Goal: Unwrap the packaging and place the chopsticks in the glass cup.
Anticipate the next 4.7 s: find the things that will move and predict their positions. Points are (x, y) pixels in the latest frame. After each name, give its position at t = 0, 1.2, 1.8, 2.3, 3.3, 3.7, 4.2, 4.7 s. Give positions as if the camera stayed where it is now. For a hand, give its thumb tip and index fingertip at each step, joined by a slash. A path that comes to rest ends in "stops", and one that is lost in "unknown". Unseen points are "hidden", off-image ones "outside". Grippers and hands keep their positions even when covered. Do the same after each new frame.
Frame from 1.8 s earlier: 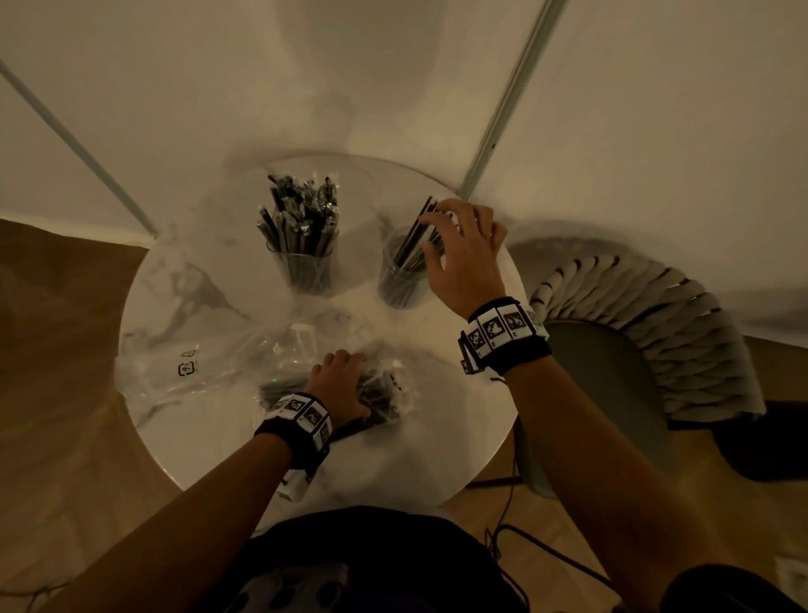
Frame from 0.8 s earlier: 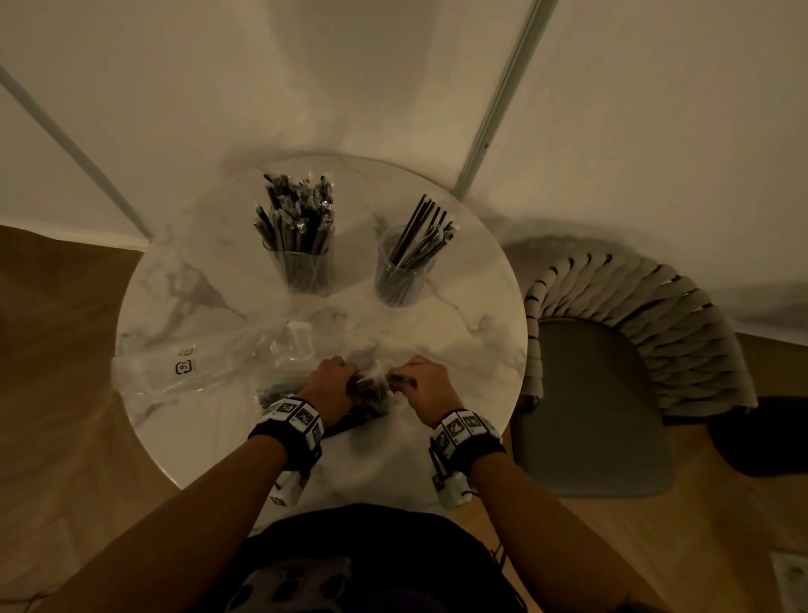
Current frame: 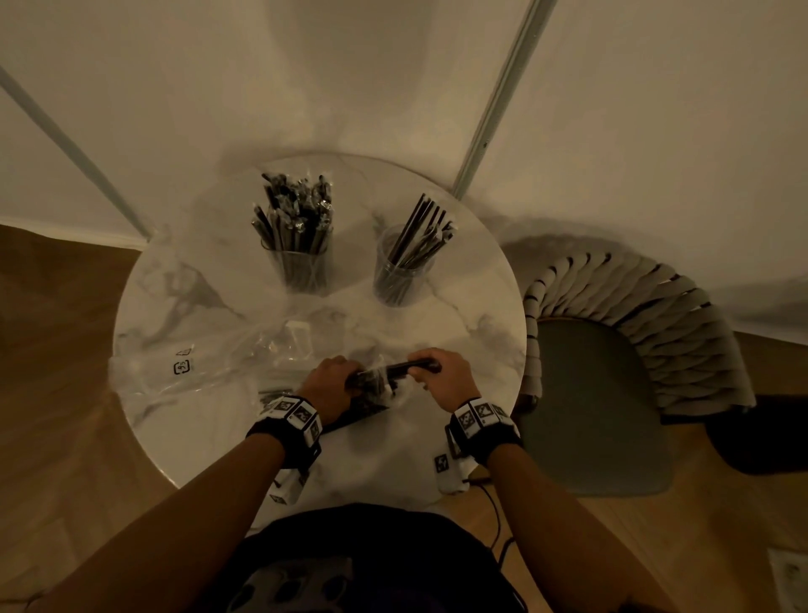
bundle of black chopsticks: (388, 372) (401, 361) (466, 326) (427, 316) (402, 320) (394, 324) (390, 318) (413, 243)
left hand: (361, 388)/(363, 373) (357, 379)/(359, 365) (375, 386)/(364, 348) (333, 305)/(361, 315) (347, 318)/(357, 324) unknown
right hand: (412, 370)/(410, 361) (435, 350)/(433, 345) (522, 321)/(520, 315) (485, 305)/(483, 300) (435, 308)/(433, 303) (423, 310)/(421, 295) (414, 310)/(410, 296) (452, 210)/(441, 205)

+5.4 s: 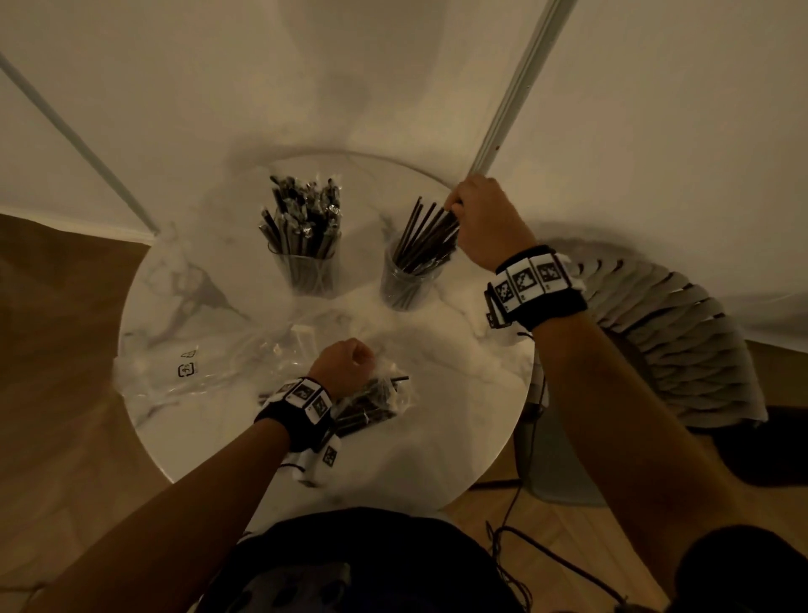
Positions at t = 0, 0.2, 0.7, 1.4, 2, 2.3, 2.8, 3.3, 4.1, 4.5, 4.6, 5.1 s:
bundle of black chopsticks: (428, 243) (415, 255) hidden hidden hidden hidden hidden hidden hidden hidden hidden hidden
bundle of black chopsticks: hidden hidden hidden hidden (384, 396) (384, 388) (384, 386) (394, 379) (491, 329) (426, 336) (421, 334) (408, 333)
left hand: (377, 361)/(370, 360) (399, 389)/(375, 364) (365, 419)/(362, 363) (358, 410)/(353, 379) (361, 410)/(358, 395) (380, 410)/(367, 389) (368, 398)/(366, 397) (373, 400)/(366, 396) (373, 387)/(361, 346) (352, 317)/(379, 335) (352, 319)/(379, 340) (351, 333)/(369, 343)
right hand: (467, 210)/(454, 213) (430, 229)/(432, 235) (420, 237)/(428, 217) (420, 370)/(407, 364) (399, 405)/(400, 409) (406, 388)/(403, 381) (405, 378)/(401, 376) (424, 369)/(422, 360) (538, 322)/(535, 315) (478, 323)/(476, 318) (468, 319)/(467, 316) (452, 314)/(443, 312)

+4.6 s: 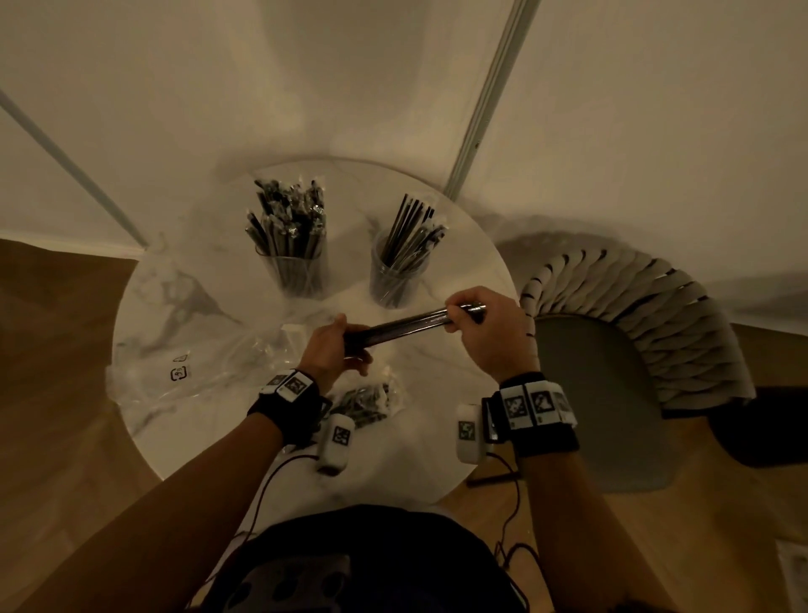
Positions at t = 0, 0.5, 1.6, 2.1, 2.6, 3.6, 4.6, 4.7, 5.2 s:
bundle of black chopsticks: (409, 326) (397, 326) (403, 241) hidden hidden hidden hidden hidden hidden
bundle of black chopsticks: hidden hidden hidden hidden hidden (370, 390) (377, 381) (380, 378) (383, 377)
left hand: (341, 316)/(369, 335) (341, 331)/(359, 340) (361, 395)/(357, 364) (350, 402)/(351, 370) (361, 417)/(347, 369) (354, 412)/(349, 389) (371, 397)/(359, 384) (365, 394)/(358, 385) (363, 392)/(354, 389)
right hand: (453, 308)/(452, 305) (437, 304)/(428, 302) (421, 223)/(411, 198) (390, 214)/(394, 185) (411, 239)/(400, 236) (384, 383)/(382, 380) (409, 373)/(402, 371) (412, 369)/(406, 365) (414, 369)/(407, 364)

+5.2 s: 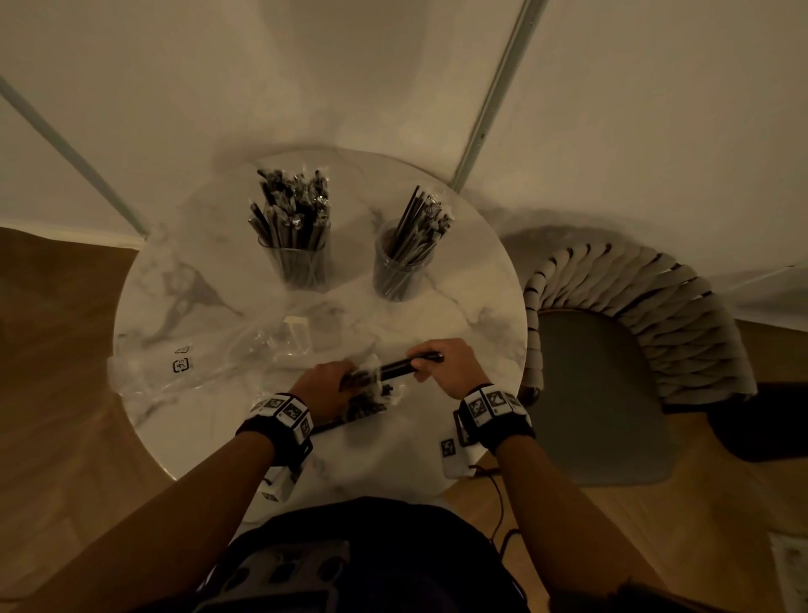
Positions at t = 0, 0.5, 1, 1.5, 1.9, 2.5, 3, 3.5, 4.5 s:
bundle of black chopsticks: (386, 370) (396, 367) (469, 330) (407, 320) (384, 323) (394, 322) (394, 301) (433, 181) hidden
left hand: (367, 385)/(357, 383) (359, 387)/(359, 380) (371, 395)/(358, 354) (319, 304)/(358, 319) (338, 323)/(354, 326) (356, 329)/(364, 338) (348, 310)/(360, 317) (357, 353)/(361, 355) (363, 420)/(353, 361)
right hand: (418, 363)/(410, 358) (429, 355)/(424, 348) (513, 320)/(506, 314) (453, 305)/(449, 298) (420, 311)/(414, 306) (435, 303)/(429, 289) (431, 275)/(422, 269) (480, 138)/(462, 137) (402, 210)/(408, 182)

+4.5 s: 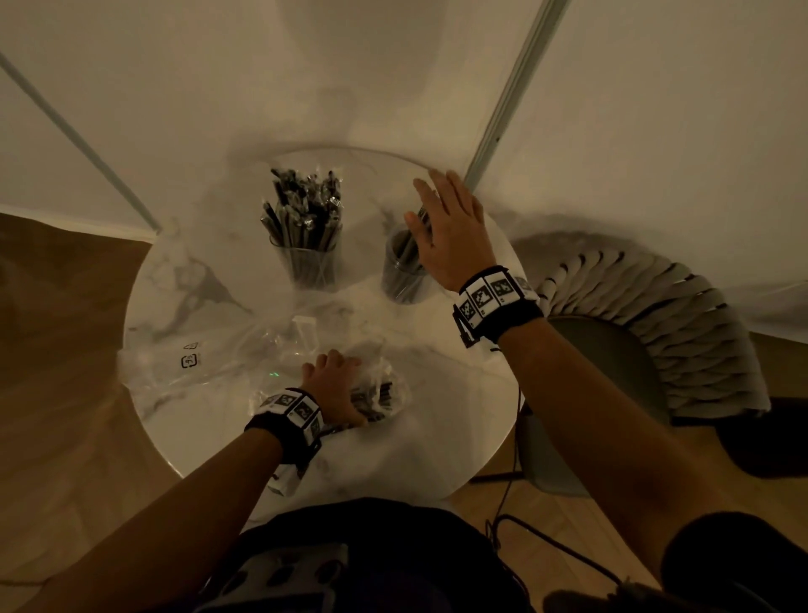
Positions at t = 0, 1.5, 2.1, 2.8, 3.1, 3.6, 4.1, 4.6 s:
bundle of black chopsticks: hidden (380, 389) (384, 380) (390, 376) (412, 366) (486, 321) (407, 317) (396, 325)
left hand: (367, 422)/(359, 362) (368, 409)/(366, 391) (362, 393)/(360, 391) (362, 394)/(367, 386) (373, 395)/(365, 381) (369, 366)/(367, 338) (341, 302)/(371, 322) (352, 313)/(349, 335)
right hand: (414, 213)/(421, 185) (388, 399)/(383, 396) (415, 376)/(408, 368) (416, 372)/(410, 365) (459, 358)/(454, 351) (540, 319)/(533, 308) (452, 303)/(447, 296) (429, 317)/(420, 304)

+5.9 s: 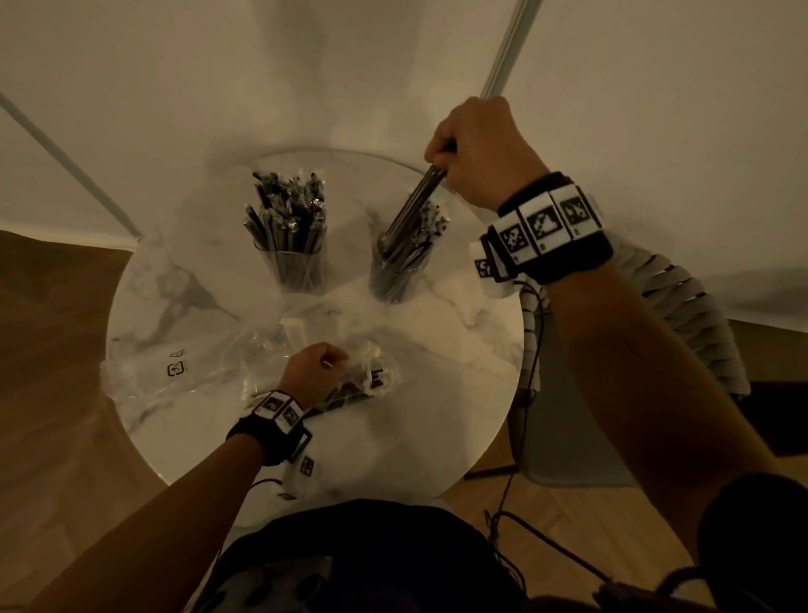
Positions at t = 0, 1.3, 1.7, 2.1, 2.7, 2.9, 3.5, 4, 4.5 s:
bundle of black chopsticks: hidden hidden hidden hidden (371, 393) (372, 391) (368, 375) (380, 365) (408, 355)
left hand: (345, 362)/(345, 360) (362, 392)/(348, 369) (358, 413)/(346, 360) (343, 396)/(343, 367) (353, 407)/(346, 391) (352, 405)/(348, 389) (375, 399)/(361, 382) (353, 386)/(353, 378) (359, 397)/(351, 374)
right hand: (444, 152)/(432, 156) (402, 217)/(402, 196) (396, 220)/(403, 187) (395, 322)/(385, 325) (375, 399)/(372, 392) (381, 397)/(378, 393) (377, 373)/(375, 362) (396, 353)/(394, 345) (451, 345)/(447, 338)

